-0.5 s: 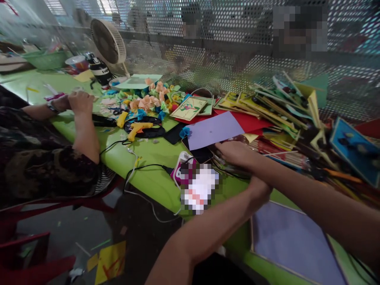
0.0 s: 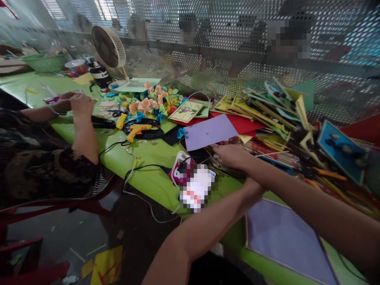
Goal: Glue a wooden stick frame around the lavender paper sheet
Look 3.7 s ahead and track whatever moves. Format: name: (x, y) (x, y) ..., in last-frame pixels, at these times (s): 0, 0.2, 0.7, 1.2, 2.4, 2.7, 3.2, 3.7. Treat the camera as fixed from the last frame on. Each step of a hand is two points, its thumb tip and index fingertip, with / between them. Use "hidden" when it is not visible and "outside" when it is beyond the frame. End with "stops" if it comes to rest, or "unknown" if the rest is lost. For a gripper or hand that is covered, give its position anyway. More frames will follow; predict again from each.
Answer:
thin wooden stick: hidden hidden hidden (272, 154) (271, 155) (278, 155) stops
small gray pebble: hidden hidden (277, 160) hidden (284, 168) (284, 169) (285, 165) (286, 164)
right hand: (219, 156)/(213, 151) (218, 151)/(214, 149) (278, 161)/(272, 155) (274, 184)/(269, 182) (280, 171)/(283, 167) (283, 173)/(284, 167) (286, 169)/(286, 165) (288, 168)/(289, 168)

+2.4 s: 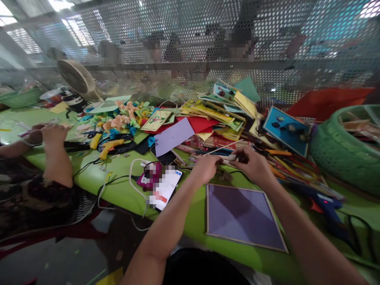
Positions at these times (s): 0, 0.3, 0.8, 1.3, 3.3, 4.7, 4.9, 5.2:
small gray pebble: (232, 158) (231, 158) (229, 155) (230, 153) (231, 155) (229, 157) (227, 159) (228, 166)
left hand: (219, 164)/(224, 163) (233, 158)/(235, 156) (235, 157)/(233, 152) (234, 159)/(235, 148) (236, 158)/(238, 153) (229, 152)/(228, 157) (213, 144)/(215, 151) (193, 135)/(200, 146)
right hand: (229, 160)/(233, 157) (232, 162)/(233, 156) (230, 159)/(231, 155) (232, 157)/(236, 157) (234, 157)/(236, 165) (226, 161)/(229, 155) (225, 162)/(227, 157) (215, 173)/(213, 172)

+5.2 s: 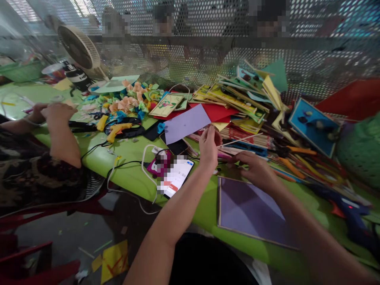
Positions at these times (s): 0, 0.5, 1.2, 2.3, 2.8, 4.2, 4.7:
thin wooden stick: (235, 141) (241, 140) (238, 140) (234, 146) (235, 150) (237, 141) (238, 137)
small gray pebble: (245, 160) (243, 170) (230, 166) stops
left hand: (211, 122)/(217, 136) (215, 122)/(219, 135) (215, 123)/(218, 134) (213, 144)/(216, 143) (215, 147)/(218, 148) (215, 148)/(218, 144) (216, 143)/(216, 139)
right hand: (230, 166)/(227, 164) (242, 172)/(243, 168) (247, 159)/(238, 159) (247, 157)/(239, 148) (248, 157)/(245, 157) (268, 151)/(269, 150) (272, 148)/(276, 150)

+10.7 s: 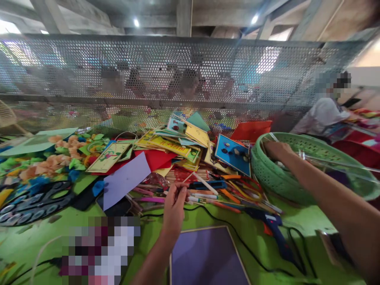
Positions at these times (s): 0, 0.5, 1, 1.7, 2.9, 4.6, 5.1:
pale flat piece with dark spots: hidden (293, 128) (255, 147) (183, 182) (179, 184) (163, 177) (165, 175)
left hand: (187, 186)/(187, 188) (189, 187)/(188, 188) (190, 188)/(188, 187) (188, 197)/(185, 181) (182, 185)/(183, 187) (166, 177)/(164, 182) (165, 176)/(164, 184)
right hand: (259, 147)/(261, 144) (291, 126)/(294, 122) unknown

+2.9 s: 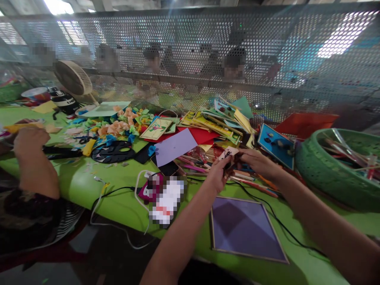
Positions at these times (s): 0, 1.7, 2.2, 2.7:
green plastic basket of sticks and pens: (343, 162) hidden outside outside
pale flat piece with dark spots: (229, 154) (210, 147) (211, 147) (215, 147)
left hand: (232, 155)/(230, 159) (214, 147)/(209, 152) (213, 147)/(209, 154) (220, 148)/(213, 153)

